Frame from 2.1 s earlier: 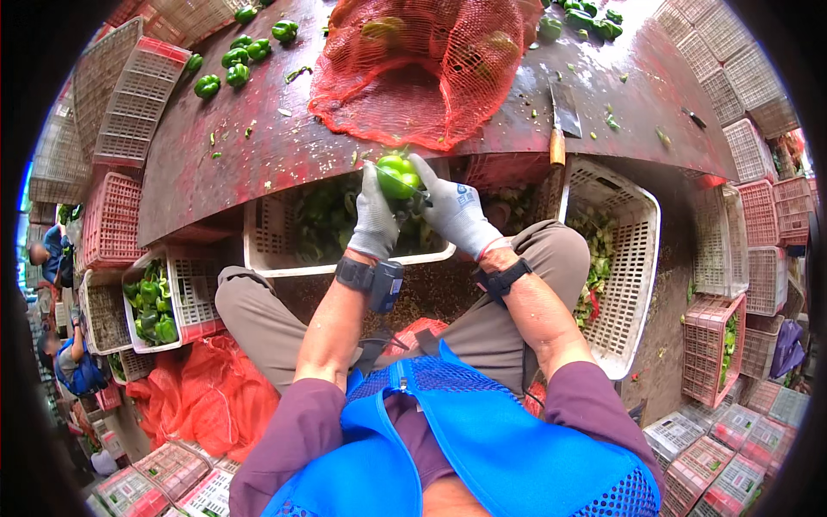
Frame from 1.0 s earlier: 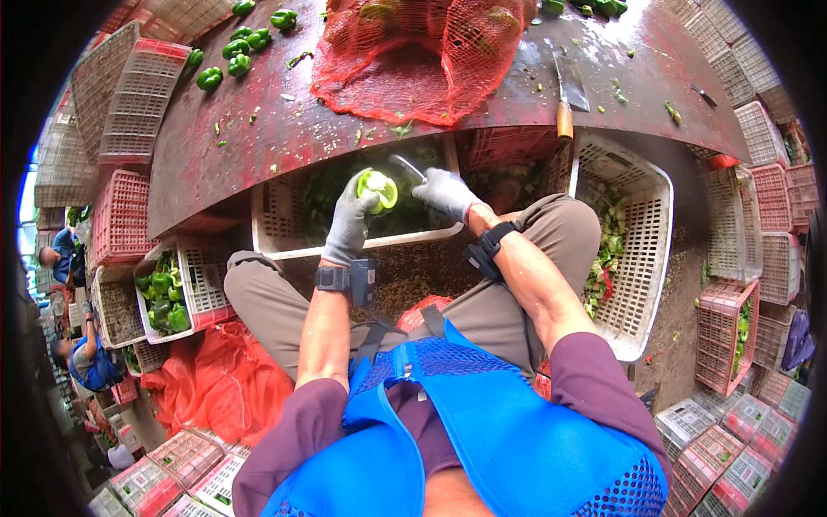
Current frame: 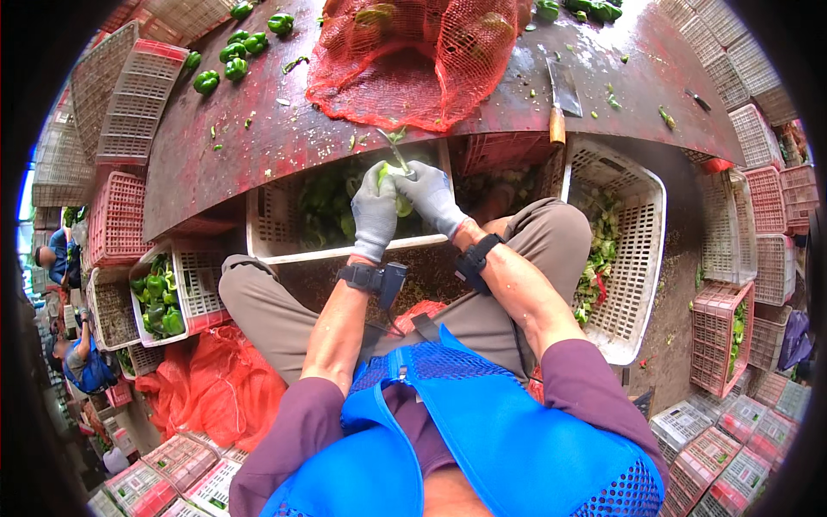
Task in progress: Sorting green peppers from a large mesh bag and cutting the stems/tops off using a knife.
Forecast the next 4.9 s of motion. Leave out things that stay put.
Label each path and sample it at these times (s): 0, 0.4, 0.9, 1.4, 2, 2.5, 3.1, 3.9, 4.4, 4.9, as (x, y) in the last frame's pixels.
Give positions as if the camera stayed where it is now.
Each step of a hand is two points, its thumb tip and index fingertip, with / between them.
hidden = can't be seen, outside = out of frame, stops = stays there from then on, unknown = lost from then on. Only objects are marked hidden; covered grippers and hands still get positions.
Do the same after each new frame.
small curved knife: (397, 155) (495, 103) (585, 143) (561, 131) (556, 127) (528, 121) (410, 162) hidden hidden (367, 203)
red mesh bag of peppers: (413, 54) (413, 54) (437, 6) (449, 0) (450, 2) (443, 3) (425, 36) stops
green bell pepper: hidden hidden hidden hidden hidden (433, 70) (397, 142) (380, 199) (366, 209) (380, 214)
left hand: (389, 178)/(387, 164) (394, 190)/(382, 165) (441, 80)/(438, 75) (507, 47)/(507, 41) (524, 76)/(522, 73) (445, 67)/(431, 52) (368, 132)/(394, 128) (365, 184)/(381, 177) (349, 202)/(352, 176) (376, 211)/(392, 188)
right hand: (394, 175)/(403, 176) (470, 123)/(473, 120) (569, 127)/(556, 130) (541, 125)/(531, 122) (535, 123)/(524, 119) (505, 121)/(502, 115) (424, 166)/(425, 121) (395, 191)/(386, 187) (374, 212)/(365, 181) (387, 226)/(383, 196)

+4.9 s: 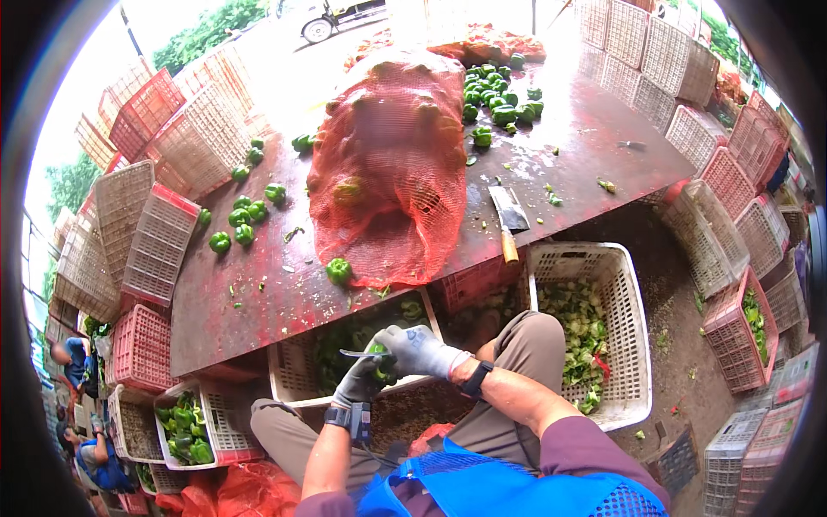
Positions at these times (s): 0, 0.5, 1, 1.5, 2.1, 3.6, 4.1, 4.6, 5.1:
small curved knife: (368, 354) (381, 354) (403, 314) (389, 305) (399, 314) (465, 261) (370, 311) (358, 326) (347, 340)
green bell pepper: (381, 362) (387, 376) (384, 362) (380, 340) (388, 348) hidden hidden hidden hidden
green bell pepper: (339, 270) (339, 270) (339, 270) (339, 270) (339, 270) (342, 265) (348, 315) (347, 328) (350, 351)
left hand: (377, 360)/(388, 339) (381, 371)/(401, 358) (390, 352)/(394, 333) (377, 331)/(366, 316) (381, 329)/(387, 338) (319, 261)/(344, 264) (322, 304)/(357, 306) (325, 320)/(348, 320) (330, 330)/(361, 334)
right hand: (388, 370)/(380, 347) (397, 371)/(397, 358) (388, 352)/(392, 350) (383, 330)/(385, 324) (382, 341)/(386, 323) (460, 284)/(466, 257) (392, 316)/(366, 284) (367, 332)/(354, 302) (367, 344)/(353, 320)

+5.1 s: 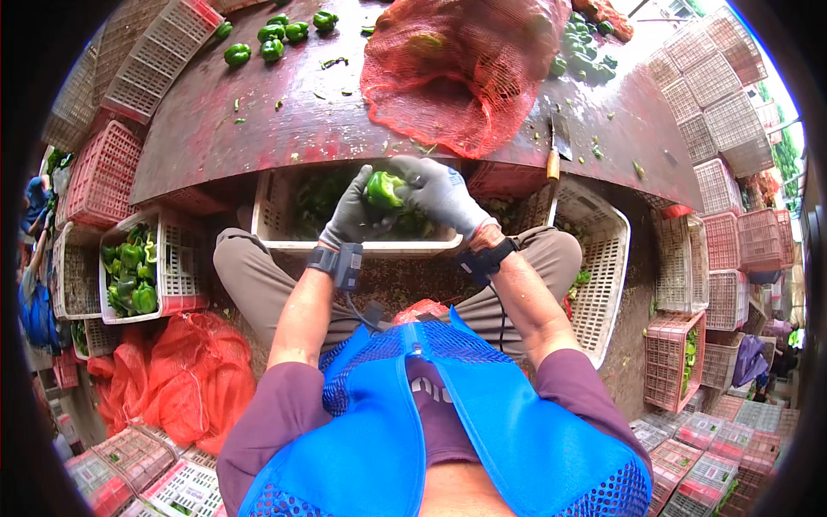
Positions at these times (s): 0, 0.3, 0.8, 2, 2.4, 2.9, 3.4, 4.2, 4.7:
small curved knife: (385, 178) (374, 185) hidden (528, 159) (537, 153) (547, 147) (539, 146) (534, 140) (479, 137)
red mesh bag of peppers: (459, 67) (459, 67) (459, 67) (459, 67) (459, 67) (474, 56) (472, 62) (481, 65) (476, 80)
green bell pepper: (384, 191) (392, 202) (406, 181) (419, 183) hidden hidden hidden hidden hidden
green bell pepper: hidden hidden hidden hidden hidden hidden (458, 100) (453, 121) (449, 139)
left hand: (365, 163)/(396, 179) (369, 166)/(410, 180) (401, 182)/(407, 172) (409, 166)/(426, 172) (430, 145)/(419, 143) (502, 88)/(499, 77) (465, 100)/(453, 94) (483, 113)/(470, 108) (437, 125)/(455, 129)
right hand: (405, 190)/(398, 161) (410, 205)/(395, 180) (405, 192)/(412, 167) (503, 177)/(496, 161) (552, 180)/(559, 174) (529, 149)/(533, 142) (526, 148)/(530, 142) (524, 148)/(529, 140) (473, 152)/(476, 142)

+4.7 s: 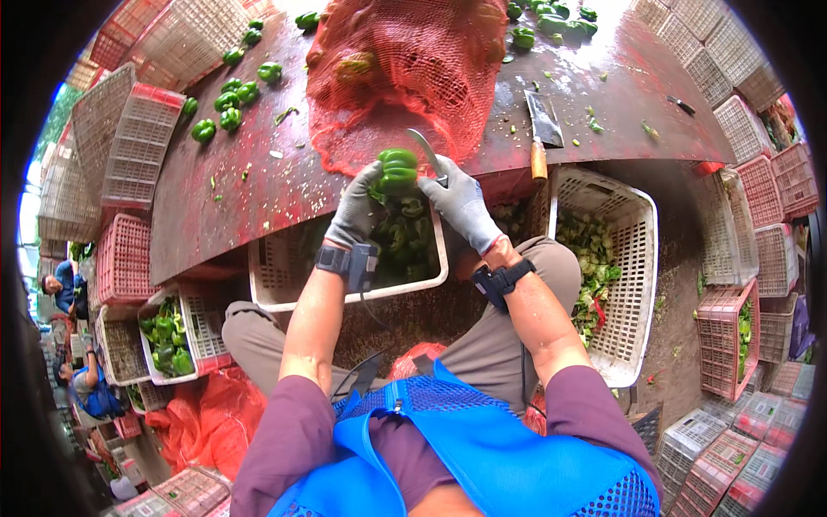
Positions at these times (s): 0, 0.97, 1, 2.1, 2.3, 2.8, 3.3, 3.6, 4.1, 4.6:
small curved knife: (432, 158) (405, 232) (405, 231) hidden hidden hidden (366, 212) (353, 257) (371, 223) (535, 129)
green bell pepper: (397, 172) (380, 225) (378, 224) (374, 222) (371, 228) (375, 236) (361, 255) (373, 268) (373, 253) hidden
left hand: (378, 161)/(403, 158) (340, 207)/(379, 206) (339, 208)/(380, 207) (331, 210)/(377, 216) (333, 215)/(376, 218) (361, 232)/(372, 232) (347, 248)/(361, 238) (371, 261)/(380, 239) (386, 251)/(386, 242) (383, 242)/(365, 216)
right hand: (426, 178)/(431, 163) (409, 232)/(397, 190) (409, 233)/(398, 191) (391, 227)/(386, 186) (395, 232)/(390, 190) (388, 242)/(381, 211) (377, 242)/(372, 219) (387, 273)/(369, 251) (378, 243)/(378, 237) (529, 156)/(540, 149)

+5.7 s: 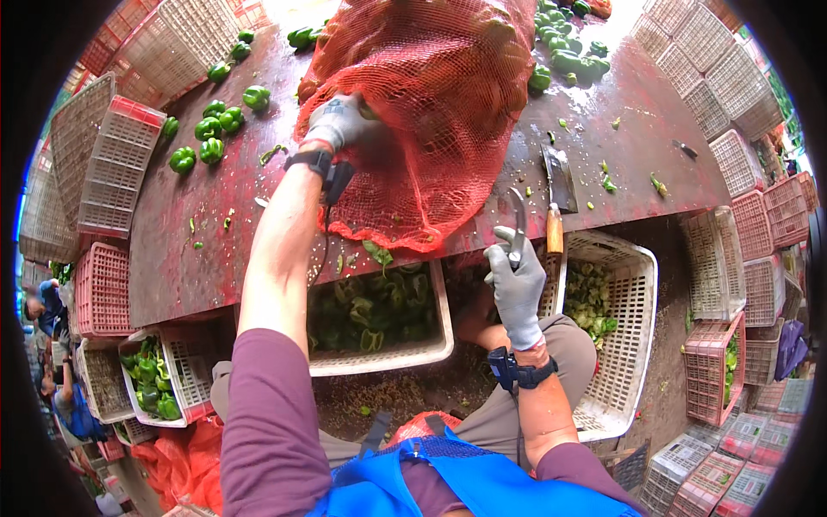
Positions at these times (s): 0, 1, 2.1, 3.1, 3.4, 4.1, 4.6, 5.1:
small curved knife: (518, 230) hidden hidden hidden (352, 287) (319, 260) (372, 270) (371, 294)
red mesh bag of peppers: (413, 116) (363, 167) stops
green bell pepper: hidden (349, 254) (271, 345) (321, 326) (296, 341) (324, 310) (288, 307) hidden
left hand: (380, 125)/(361, 107) (347, 240)/(347, 230) (238, 356)/(250, 342) (275, 339)/(300, 322) (273, 349)/(272, 318) (343, 338)/(304, 296) (284, 310)/(280, 274) (375, 313)/(383, 311)
right hand: (495, 248)/(500, 232) (379, 221)/(374, 216) (316, 314)/(288, 287) (351, 313)/(326, 284) (349, 317)/(352, 313) (327, 293)/(311, 299) (371, 314)/(370, 279) (375, 345)/(370, 276)

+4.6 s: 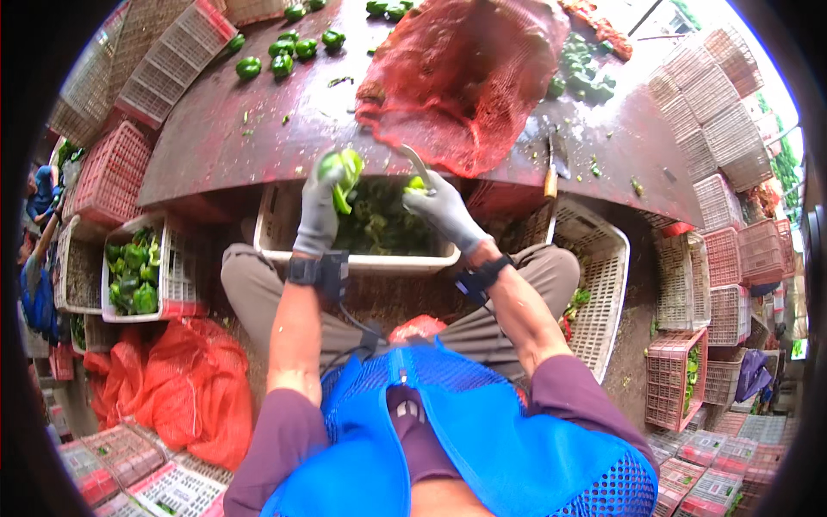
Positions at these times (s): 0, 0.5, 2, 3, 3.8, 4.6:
small curved knife: (417, 164) (412, 180) (508, 160) (426, 172) (425, 178) (403, 191)
red mesh bag of peppers: (459, 80) (459, 80) (471, 80) (489, 93) stops
green bell pepper: hidden hidden hidden (423, 164) (404, 193) (409, 201)
left hand: (343, 168)/(339, 151) (410, 197)/(416, 200) (464, 111)/(456, 105) (422, 155)/(418, 152) (390, 185)/(400, 181) (415, 208)/(413, 198)
right hand: (408, 197)/(410, 174) (406, 222)/(413, 169) (500, 167)/(511, 154) (437, 187)/(452, 149) (419, 201)/(417, 198) (415, 214)/(424, 205)

